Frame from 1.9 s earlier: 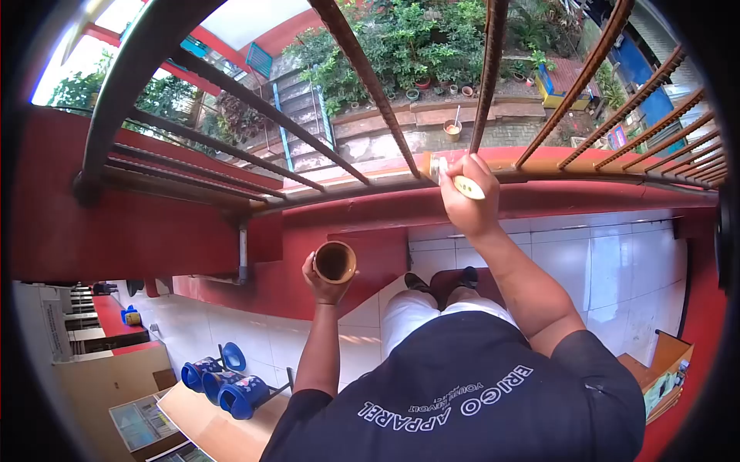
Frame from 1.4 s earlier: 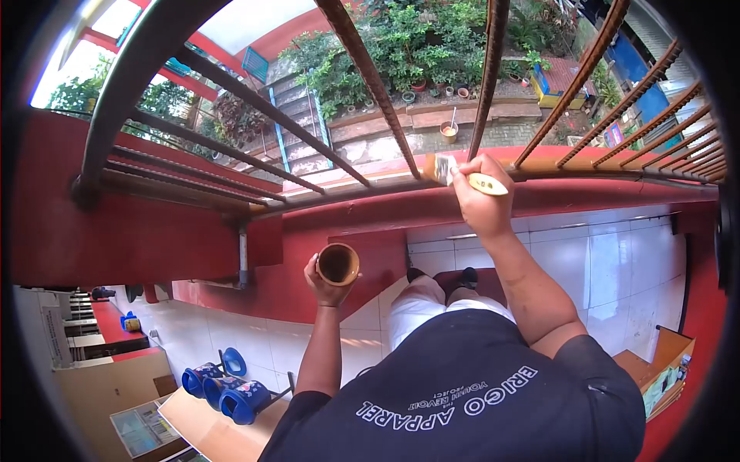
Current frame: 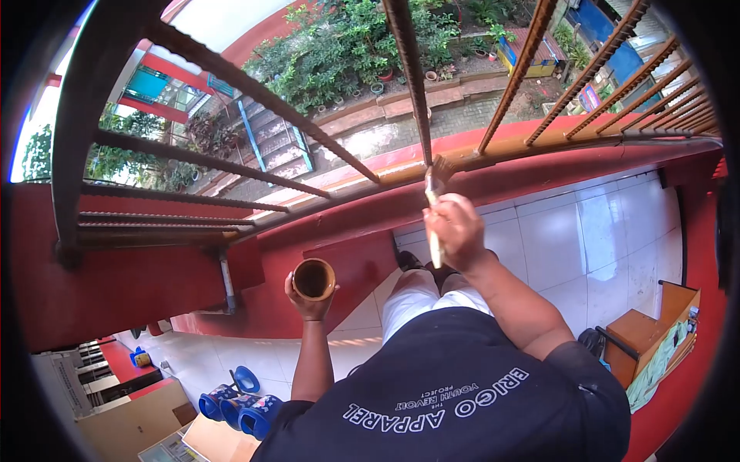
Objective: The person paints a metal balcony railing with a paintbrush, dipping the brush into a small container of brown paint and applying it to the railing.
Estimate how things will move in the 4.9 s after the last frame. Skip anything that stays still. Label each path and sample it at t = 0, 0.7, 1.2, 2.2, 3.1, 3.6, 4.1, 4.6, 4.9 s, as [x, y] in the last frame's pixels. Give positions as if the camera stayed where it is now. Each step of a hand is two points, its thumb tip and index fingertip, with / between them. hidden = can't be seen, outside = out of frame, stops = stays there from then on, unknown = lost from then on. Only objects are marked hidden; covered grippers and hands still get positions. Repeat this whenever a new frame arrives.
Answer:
paintbrush with pale handle: [434, 211] [420, 215] [423, 209] [450, 204] [442, 227] [474, 204] [466, 193] [471, 200] [445, 187]
right hand: [431, 214]/[434, 221] [415, 222]/[417, 223] [426, 216]/[421, 214] [450, 201]/[451, 208] [436, 228]/[441, 236] [469, 200]/[470, 205] [465, 207]/[461, 202] [463, 213]/[460, 208] [440, 193]/[439, 189]

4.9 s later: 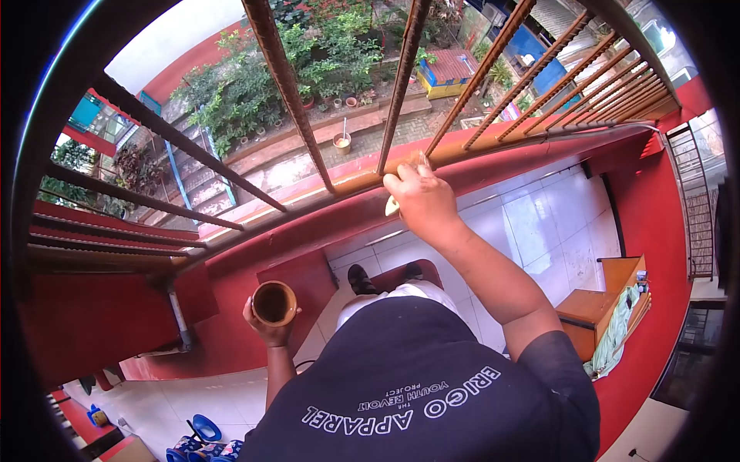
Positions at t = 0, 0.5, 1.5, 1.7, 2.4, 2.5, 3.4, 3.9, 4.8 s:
small round paint container: [274, 304] [274, 304] [286, 314] [321, 301] [464, 241] [483, 244] [506, 236] [487, 236] [404, 266]
paintbrush with pale handle: [404, 187] [415, 189] [420, 240] [474, 214] [543, 240] [557, 251] [556, 241] [539, 236] [497, 183]
left hand: [304, 311]/[248, 301] [303, 312]/[249, 302] [317, 317]/[258, 313] [349, 311]/[292, 296] [468, 267]/[455, 214] [483, 268]/[479, 216] [503, 258]/[514, 216] [496, 255]/[478, 214] [436, 280]/[369, 250]
right hand: [398, 193]/[399, 189] [417, 193]/[415, 189] [413, 246]/[420, 243] [471, 209]/[479, 212] [547, 238]/[555, 235] [551, 249]/[562, 250] [549, 240]/[558, 237] [548, 230]/[551, 228] [512, 183]/[507, 183]

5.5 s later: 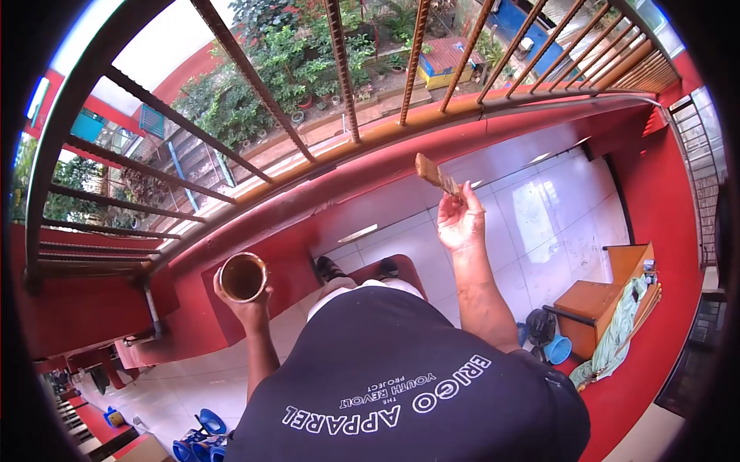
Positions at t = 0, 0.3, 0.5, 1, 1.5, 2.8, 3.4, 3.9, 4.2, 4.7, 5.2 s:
small round paint container: [243, 278] [239, 309] [229, 319] [192, 325] [192, 326] [207, 313] [205, 320] stops
paintbrush with pale handle: [446, 182] [438, 174] [406, 181] [279, 224] [267, 241] [244, 291] [233, 245] [240, 244] [206, 266] [210, 267] [203, 256]
left hand: [272, 287]/[219, 269] [268, 307]/[215, 309] [257, 314]/[207, 321] [207, 324]/[190, 315] [207, 326]/[191, 317] [229, 322]/[206, 302] [226, 322]/[196, 312] stops
right hand: [469, 181]/[463, 187] [461, 175]/[455, 178] [429, 180]/[424, 182] [292, 215]/[290, 214] [280, 233]/[278, 236] [248, 278]/[248, 276] [234, 246]/[236, 242] [238, 239]/[234, 241] [205, 267]/[201, 268] [212, 271]/[206, 270] [205, 257]/[197, 258]

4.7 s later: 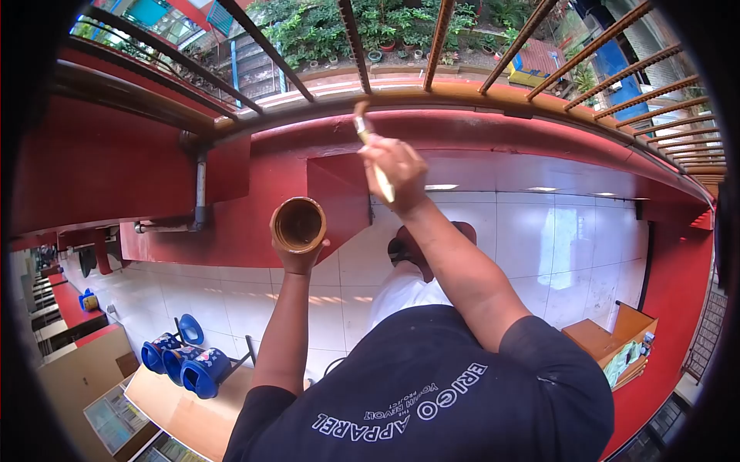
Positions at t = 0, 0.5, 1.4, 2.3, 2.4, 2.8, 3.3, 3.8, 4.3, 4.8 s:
paintbrush with pale handle: [372, 150] [411, 129] [384, 155] [389, 127] [388, 155] [394, 108] [425, 132] [454, 129] [474, 88] [394, 96]
right hand: [368, 157]/[367, 152] [405, 132]/[401, 125] [392, 160]/[390, 161] [385, 141]/[386, 138] [389, 162]/[386, 159] [396, 120]/[397, 118] [424, 140]/[419, 128] [447, 128]/[450, 119] [466, 79]/[469, 82] [391, 107]/[384, 97]

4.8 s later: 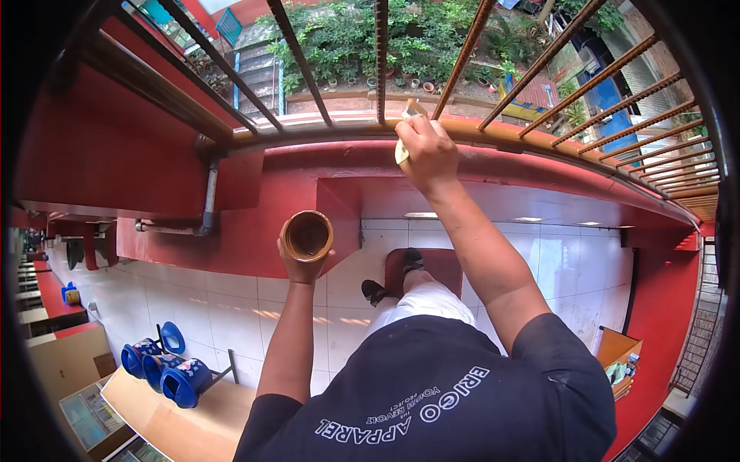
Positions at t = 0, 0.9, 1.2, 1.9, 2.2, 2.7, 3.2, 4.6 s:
paintbrush with pale handle: [408, 129] [396, 163] [334, 173] [366, 157] [368, 144] [366, 130] [348, 120] [352, 152]
right hand: [405, 139]/[400, 129] [390, 165]/[391, 161] [330, 179]/[328, 175] [362, 158]/[364, 156] [363, 141]/[369, 142] [360, 121]/[365, 125] [347, 111]/[353, 114] [358, 163]/[352, 160]

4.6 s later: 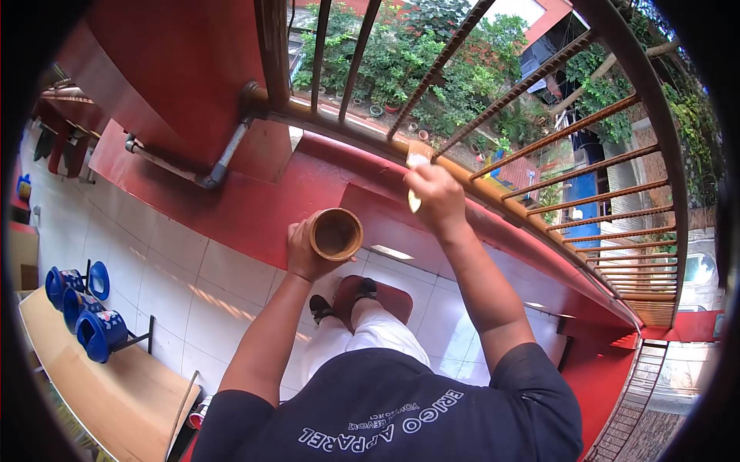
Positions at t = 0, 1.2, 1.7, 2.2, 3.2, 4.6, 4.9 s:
small round paint container: [334, 234] [325, 232] [319, 231] [301, 221] [308, 220] [314, 226] [319, 227]
paintbrush with pale handle: [416, 176] [445, 193] [520, 299] [483, 347] [475, 341] hidden hidden
left hand: [356, 260]/[325, 210] [350, 253]/[320, 212] [344, 241]/[315, 215] [317, 227]/[297, 206] [326, 229]/[301, 208] [349, 243]/[293, 214] [351, 244]/[298, 212]
right hand: [415, 187]/[413, 183] [443, 207]/[444, 202] [516, 298]/[520, 297] [476, 345]/[482, 347] [469, 339]/[473, 340] stops

